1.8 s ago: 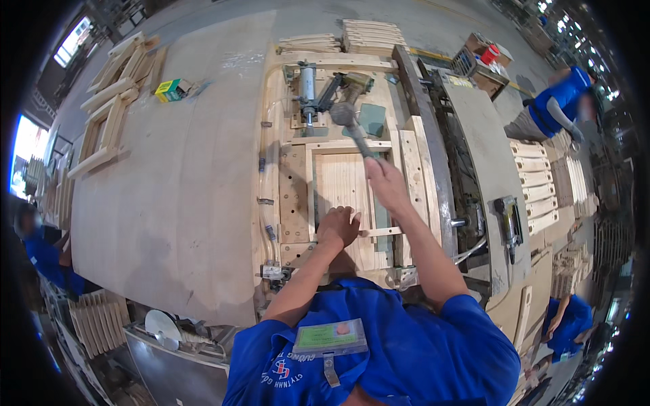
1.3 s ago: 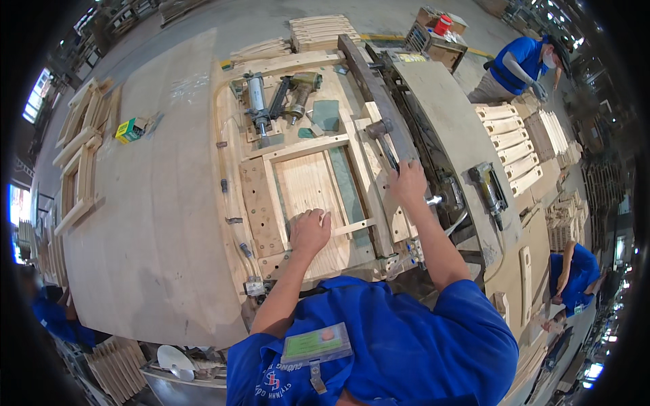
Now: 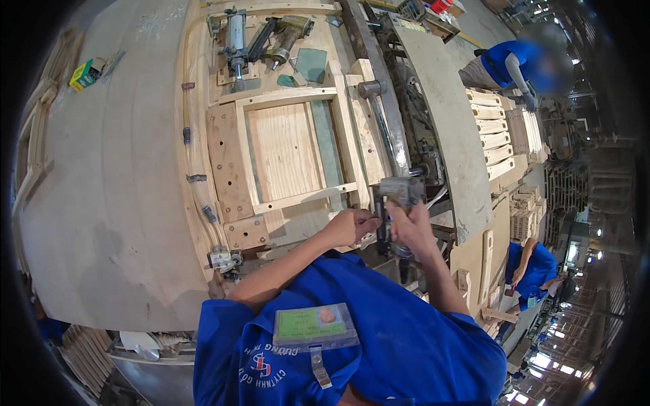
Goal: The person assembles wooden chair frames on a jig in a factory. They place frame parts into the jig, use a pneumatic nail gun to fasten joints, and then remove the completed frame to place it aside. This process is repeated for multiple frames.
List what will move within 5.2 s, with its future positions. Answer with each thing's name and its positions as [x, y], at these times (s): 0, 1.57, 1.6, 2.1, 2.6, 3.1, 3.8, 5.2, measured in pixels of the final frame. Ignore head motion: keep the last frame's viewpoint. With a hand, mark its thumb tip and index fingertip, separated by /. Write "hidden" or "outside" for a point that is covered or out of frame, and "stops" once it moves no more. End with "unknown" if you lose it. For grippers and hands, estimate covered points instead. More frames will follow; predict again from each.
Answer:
pneumatic nail gun with air hose: [399, 208] [357, 98] [356, 98] [322, 95] [268, 92] [285, 110] [286, 188] [468, 163]
left hand: [376, 222]/[366, 228] [355, 126]/[348, 131] [355, 126]/[348, 131] [333, 116]/[328, 123] [294, 102]/[297, 105] [306, 125]/[308, 124] [312, 185]/[321, 182] [317, 209]/[308, 195]
right hand: [390, 204]/[389, 203] [344, 95]/[353, 94] [344, 95]/[353, 94] [311, 103]/[316, 96] [266, 103]/[258, 86] [281, 125]/[270, 101] [289, 202]/[271, 187] [465, 163]/[475, 142]

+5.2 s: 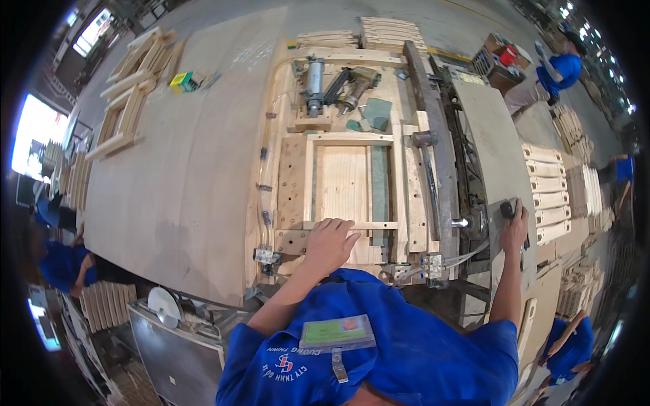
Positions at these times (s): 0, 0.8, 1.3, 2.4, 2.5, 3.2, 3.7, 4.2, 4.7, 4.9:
wooden chair frame: [353, 183] [349, 182] [377, 170] [134, 225] [120, 219] hidden hidden hidden hidden hidden
wooden chair frame: hidden hidden hidden hidden hidden [477, 392] [466, 392] [462, 384] [517, 364] [555, 326]
left hand: [355, 236]/[350, 223] [360, 232]/[355, 222] [388, 210]/[378, 195] [125, 255]/[137, 244] [117, 246]/[133, 242] [233, 163]/[234, 157] [380, 211]/[378, 200] [386, 245]/[384, 238] [414, 246]/[415, 236] [428, 271]/[433, 260]
right hand: [510, 219]/[521, 196] [425, 275]/[425, 268] [456, 238]/[455, 229] [403, 238]/[404, 228] [411, 249]/[412, 239] [418, 311]/[424, 300] [473, 382]/[483, 376] [485, 366]/[487, 363] [531, 377]/[542, 372] [564, 354]/[588, 346]

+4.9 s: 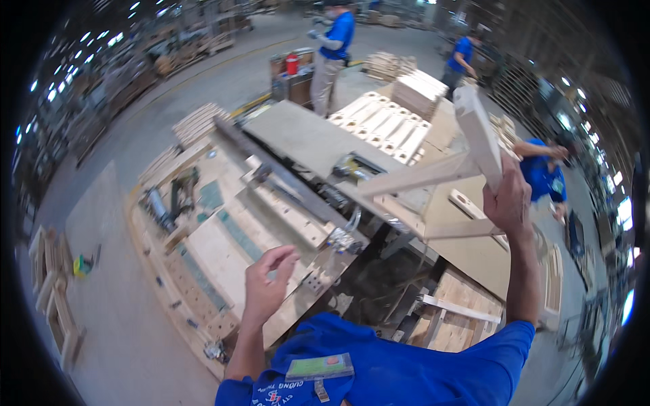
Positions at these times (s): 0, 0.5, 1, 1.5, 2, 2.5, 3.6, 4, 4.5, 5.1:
rubber mallet: [279, 186] [279, 186] [279, 186] [279, 186] [279, 186] [279, 186] [279, 186] [263, 195] [266, 169] [289, 197]
wooden chair frame: [442, 183] [243, 227] [219, 254] [222, 253] [212, 255] [212, 253] [221, 255] stops
left hand: [293, 260]/[293, 250] [293, 272]/[278, 255] [259, 283]/[252, 281] [258, 284]/[250, 283] [243, 299]/[236, 296] [232, 299]/[229, 296] [250, 270]/[249, 273] stops
right hand: [493, 183]/[502, 151] [287, 166]/[291, 138] [245, 217]/[249, 203] [261, 233]/[265, 220] [263, 277]/[261, 278] [262, 276]/[260, 272] [310, 242]/[309, 225] [276, 211]/[277, 197] [283, 194]/[281, 206] [297, 237]/[297, 249]

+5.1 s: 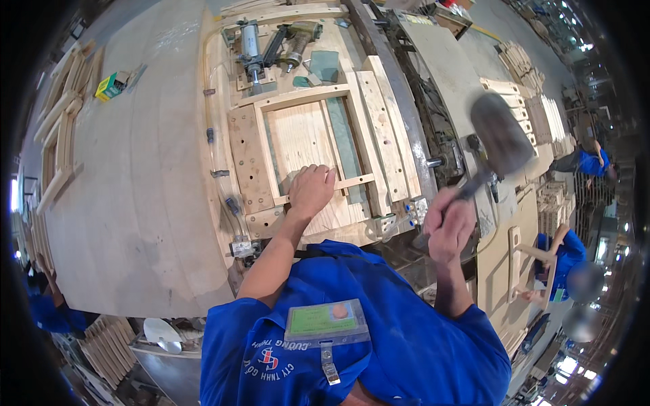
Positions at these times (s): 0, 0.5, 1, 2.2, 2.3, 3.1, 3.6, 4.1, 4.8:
rubber mallet: [482, 167] [410, 97] [370, 80] [397, 98] [400, 93] stops
pneumatic nail gun with air hose: [480, 157] [480, 157] [480, 157] [480, 157] [480, 157] [465, 181] [402, 194] [402, 179] [377, 91]
left hand: [332, 171]/[327, 172] [358, 168]/[351, 176] [361, 169]/[351, 176] [350, 171]/[338, 179] [352, 171]/[341, 178] [376, 190]/[371, 189] [392, 207]/[383, 222] [392, 196]/[385, 210] [369, 118]/[366, 125]
right hand: [447, 201]/[431, 206] [424, 142]/[412, 166] [378, 91]/[375, 108] [404, 123]/[413, 118] [454, 138]/[464, 127] [460, 175]/[458, 177] [392, 193]/[396, 187] [392, 174]/[393, 171] [360, 85]/[367, 88]

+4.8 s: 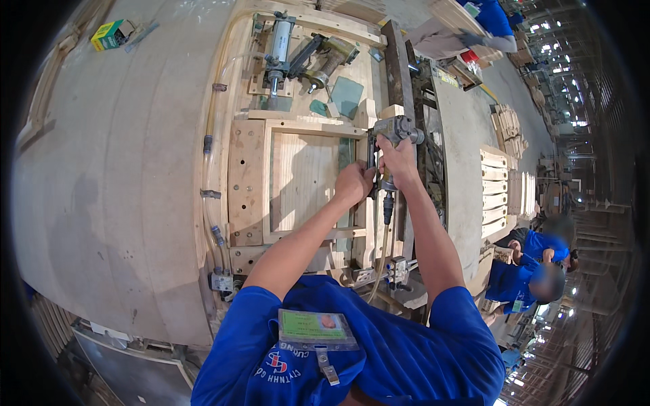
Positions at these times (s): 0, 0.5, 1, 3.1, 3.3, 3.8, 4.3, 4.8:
pneumatic nail gun with air hose: [391, 147] [393, 145] [309, 123] [439, 240] [458, 243] [461, 251] stops
wooden chair frame: [318, 181] [318, 181] [318, 181] [318, 181] [318, 181] [321, 179] [316, 177] [307, 200]
left hand: [372, 168]/[365, 172] [376, 168]/[368, 175] [322, 138]/[321, 140] [239, 258]/[241, 253] [261, 263]/[260, 259] [324, 239]/[321, 225] [328, 234]/[324, 220] [243, 189]/[240, 166]
right hand: [377, 136]/[382, 140] [377, 135]/[380, 142] [303, 139]/[300, 110] [433, 246]/[446, 227] [456, 245]/[468, 231] [408, 268]/[413, 258] [403, 276]/[401, 271] [424, 253]/[421, 249]

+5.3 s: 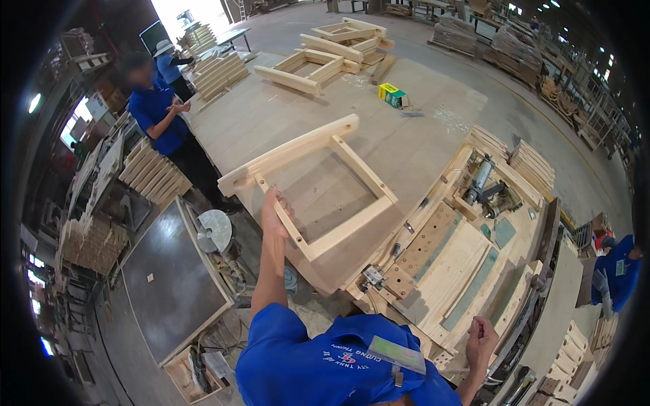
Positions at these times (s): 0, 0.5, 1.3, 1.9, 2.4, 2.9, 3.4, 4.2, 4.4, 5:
wooden chair frame: [310, 188] [277, 143] hidden hidden hidden [216, 247] stops
wooden chair frame: hidden hidden outside outside outside [486, 280] [464, 271] stops
left hand: [273, 184]/[279, 193] [241, 144]/[240, 158] [482, 245]/[482, 235] [488, 308]/[487, 305] [476, 356]/[486, 350] [453, 313]/[459, 304] [441, 306]/[441, 297] [433, 285]/[437, 278] [452, 289]/[453, 284] [454, 291]/[450, 287]
right hand: [475, 323]/[475, 320] [462, 334]/[466, 329] outside outside outside [503, 302]/[511, 306] [483, 290]/[491, 294] [440, 314]/[449, 308] [483, 342]/[497, 336] [501, 367]/[510, 366]

